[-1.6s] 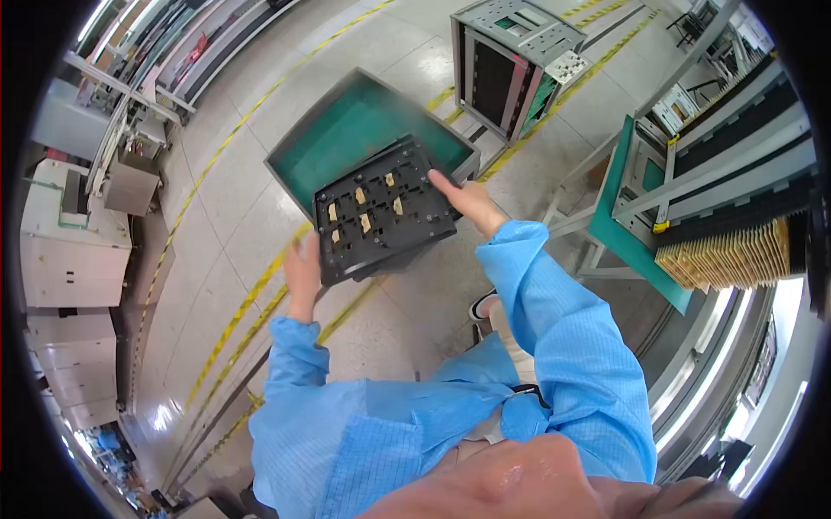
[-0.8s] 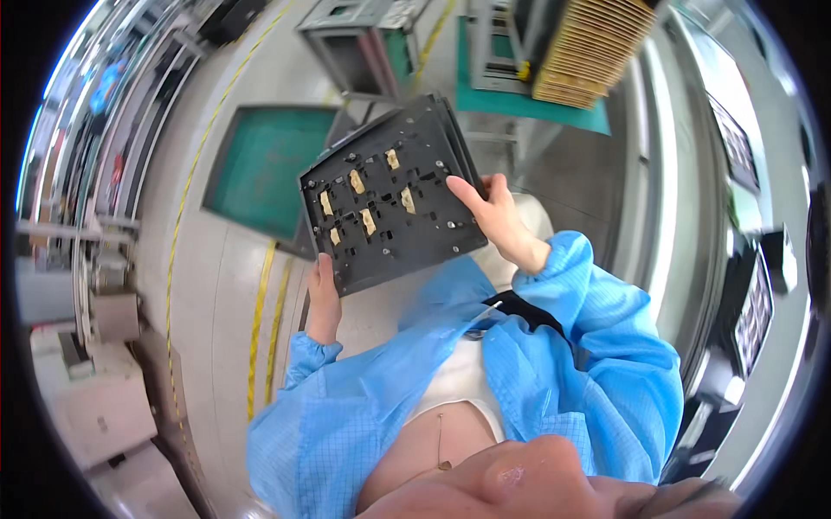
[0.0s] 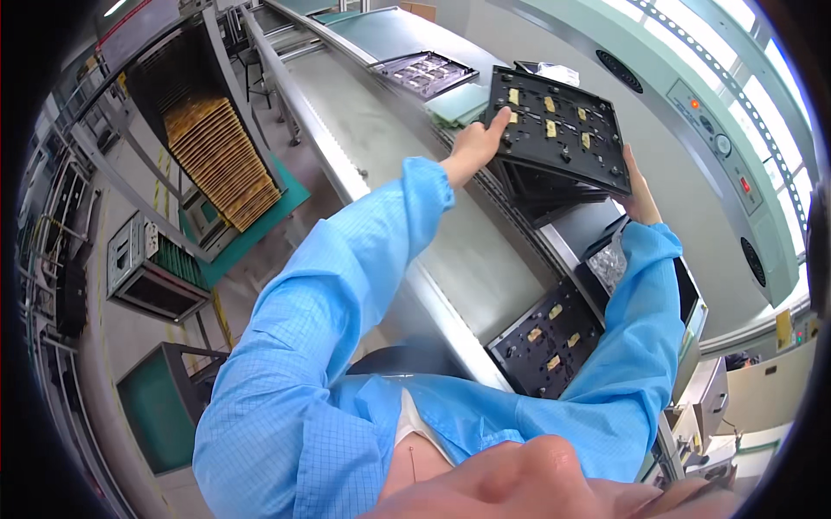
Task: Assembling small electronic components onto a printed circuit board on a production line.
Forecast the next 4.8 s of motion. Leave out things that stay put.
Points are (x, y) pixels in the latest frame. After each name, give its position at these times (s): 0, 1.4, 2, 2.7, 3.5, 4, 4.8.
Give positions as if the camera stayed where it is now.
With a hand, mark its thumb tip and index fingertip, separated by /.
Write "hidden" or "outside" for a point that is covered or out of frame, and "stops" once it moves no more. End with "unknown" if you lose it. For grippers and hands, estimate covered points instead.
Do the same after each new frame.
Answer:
black fixture tray: (545, 341) (545, 341) (545, 341) (545, 341) (544, 325) (561, 334) (561, 334)
yellow circuit board panel: hidden hidden (227, 96) (587, 318) (629, 343) (609, 403) (589, 416)
left hand: (504, 110)/(488, 136) (270, 333)/(261, 322) (213, 108)/(212, 101) (539, 358)/(561, 364) (510, 272)/(505, 270) (559, 343)/(568, 347) (568, 332)/(573, 338)
right hand: (632, 145)/(610, 155) (519, 333)/(514, 318) (553, 440)/(557, 427) (614, 347)/(598, 328) (660, 350)/(653, 342) (635, 391)/(618, 392) (617, 412)/(605, 401)

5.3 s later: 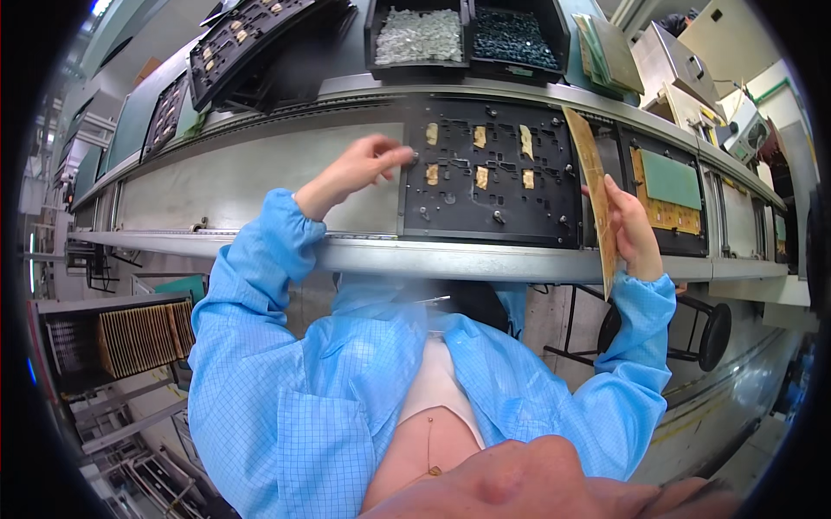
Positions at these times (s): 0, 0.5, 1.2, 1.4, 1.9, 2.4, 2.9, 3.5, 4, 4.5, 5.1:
black fixture tray: (491, 169) (542, 123) (494, 160) (483, 178) (468, 181) (509, 191) stops
yellow circuit board panel: (593, 192) (632, 246) (589, 211) (578, 217) (555, 216) (523, 193) (513, 191) (518, 191) (521, 182) (509, 185) (509, 185)
left hand: (405, 151)/(398, 143) (418, 143)/(424, 112) (417, 149)/(418, 146) (411, 166)/(411, 165) (404, 163)/(403, 164) (439, 130)/(438, 128) (434, 142)/(435, 137) (456, 165)/(466, 146) (451, 196)/(461, 169) (442, 207)/(433, 201) (469, 219)/(450, 203)
right hand: (610, 172)/(590, 182) (655, 214)/(635, 202) (606, 177)/(583, 178) (594, 184)/(575, 190) (582, 181)/(566, 189) (534, 153)/(543, 163) (525, 153)/(529, 151) (540, 171)/(540, 156) (560, 232)/(565, 217) (571, 262)/(577, 254) (576, 250)/(575, 242)

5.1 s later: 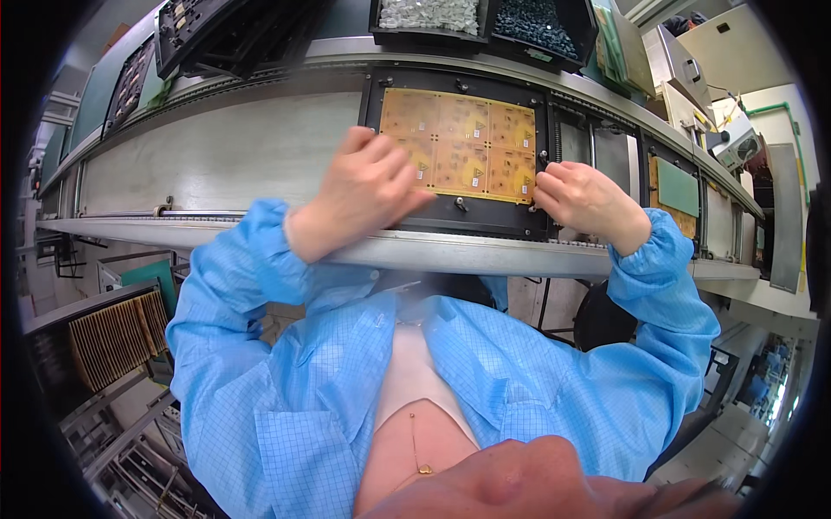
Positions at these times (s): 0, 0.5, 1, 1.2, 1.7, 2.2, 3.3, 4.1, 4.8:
left hand: (424, 194)/(398, 182) (471, 196)/(443, 202) (471, 210)/(443, 204) (399, 171)/(390, 149) (395, 155)/(379, 148) (384, 85)/(394, 77) (446, 1)/outside outside (515, 9)/(518, 1)
right hand: (551, 203)/(549, 195) (542, 111)/(548, 102) (528, 110)/(542, 109) (506, 97)/(517, 90) (473, 91)/(475, 88) (488, 101)/(490, 92) (493, 135)/(501, 124) (442, 70)/(439, 43) (526, 40)/(542, 25)

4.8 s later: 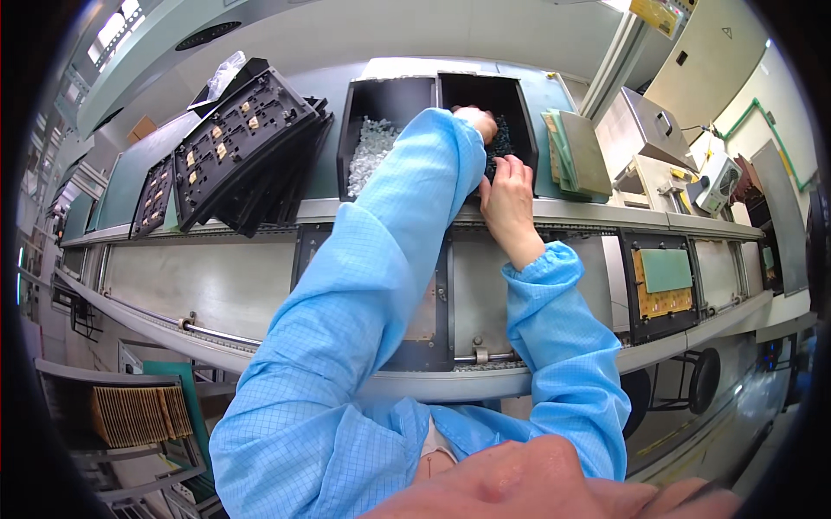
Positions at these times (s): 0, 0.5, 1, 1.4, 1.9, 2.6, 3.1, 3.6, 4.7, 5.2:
small white connector: hidden hidden hidden hidden hidden (398, 166) (414, 226) (427, 249) (424, 266) (424, 266)
small dark teal component: hidden hidden (481, 192) (467, 231) (451, 253) (447, 251) (451, 251) (447, 247) (446, 255) (449, 259)
left hand: (482, 137)/(486, 126) (474, 151)/(478, 155) (413, 141)/(419, 138) (399, 178)/(398, 173) (400, 168)/(398, 162) (403, 154)/(403, 155) (416, 226)/(419, 217) (427, 243)/(425, 236) (400, 180)/(396, 178) (410, 191)/(409, 185)
right hand: (485, 177)/(498, 158) (485, 168)/(487, 163) (494, 179)/(493, 175) (485, 220)/(483, 213) (468, 246)/(462, 237) (458, 246)/(453, 239) (463, 243)/(459, 233) (460, 237)/(456, 228) (466, 248)/(460, 234) (475, 255)/(469, 244)

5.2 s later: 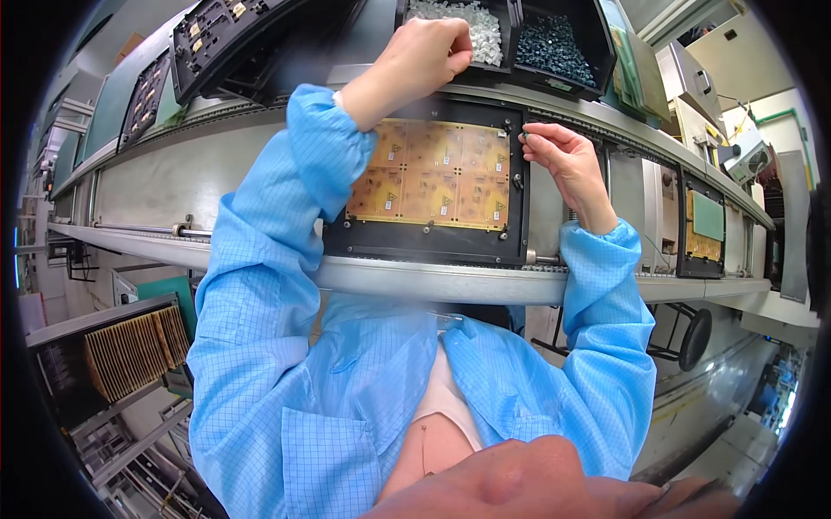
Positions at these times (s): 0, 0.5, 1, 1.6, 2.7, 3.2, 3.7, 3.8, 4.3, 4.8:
small white connector: hidden (427, 116) (415, 110) (454, 131) hidden (493, 180) stops
small dark teal component: (525, 132) (498, 147) (486, 140) (494, 147) stops
small dark teal component: hidden hidden hidden hidden hidden (539, 86) (527, 180) (527, 186) (515, 188) (518, 192)
left hand: (465, 56)/(464, 49) (435, 115)/(438, 105) (428, 106)/(432, 98) (454, 127)/(461, 125) (499, 160)/(507, 153) (455, 53)/(449, 49) (439, 42)/(431, 42) (441, 53)/(433, 55) (428, 100)/(433, 98) (425, 96)/(431, 95)
right hand: (532, 139)/(524, 127) (521, 148)/(516, 140) (520, 148)/(511, 136) (548, 65)/(549, 57) (532, 36)/(528, 34) (549, 89)/(541, 81) (544, 183)/(532, 169) (543, 190)/(532, 176) (531, 192)/(528, 184) (539, 193)/(538, 186)

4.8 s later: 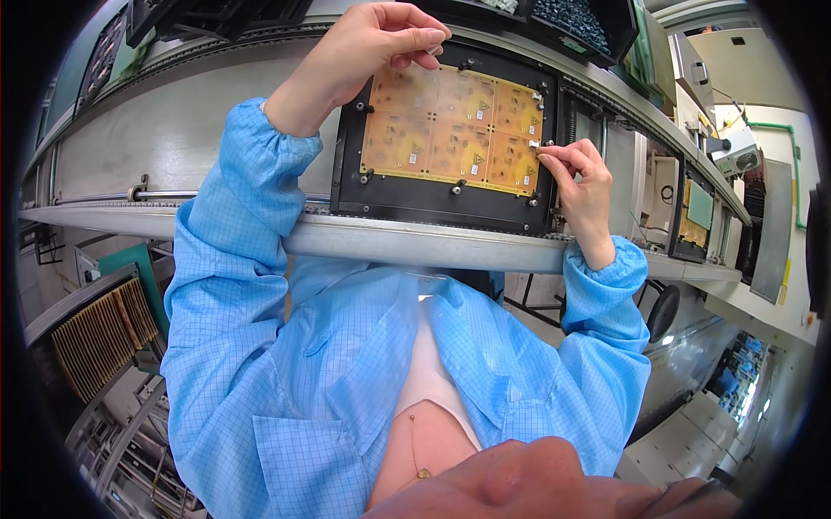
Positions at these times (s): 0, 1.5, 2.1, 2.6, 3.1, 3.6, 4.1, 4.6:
small white connector: (436, 49) (538, 70) (536, 75) (530, 78) (521, 77) stops
small dark teal component: (538, 153) (581, 171) stops
small dark teal component: hidden hidden (573, 62) (562, 64) (555, 66) (545, 87) (538, 105) (529, 107)
left hand: (436, 34)/(440, 34) (490, 74)/(484, 66) (486, 65)/(487, 60) (483, 65)/(484, 61) (490, 63)/(483, 58) outside (493, 15)/(484, 3) (497, 15)/(483, 3)
right hand: (547, 156)/(546, 149) outside (572, 66)/(568, 56) (561, 68)/(556, 59) (555, 70)/(549, 62) (556, 88)/(539, 80) (544, 110)/(537, 102) (540, 110)/(541, 98)

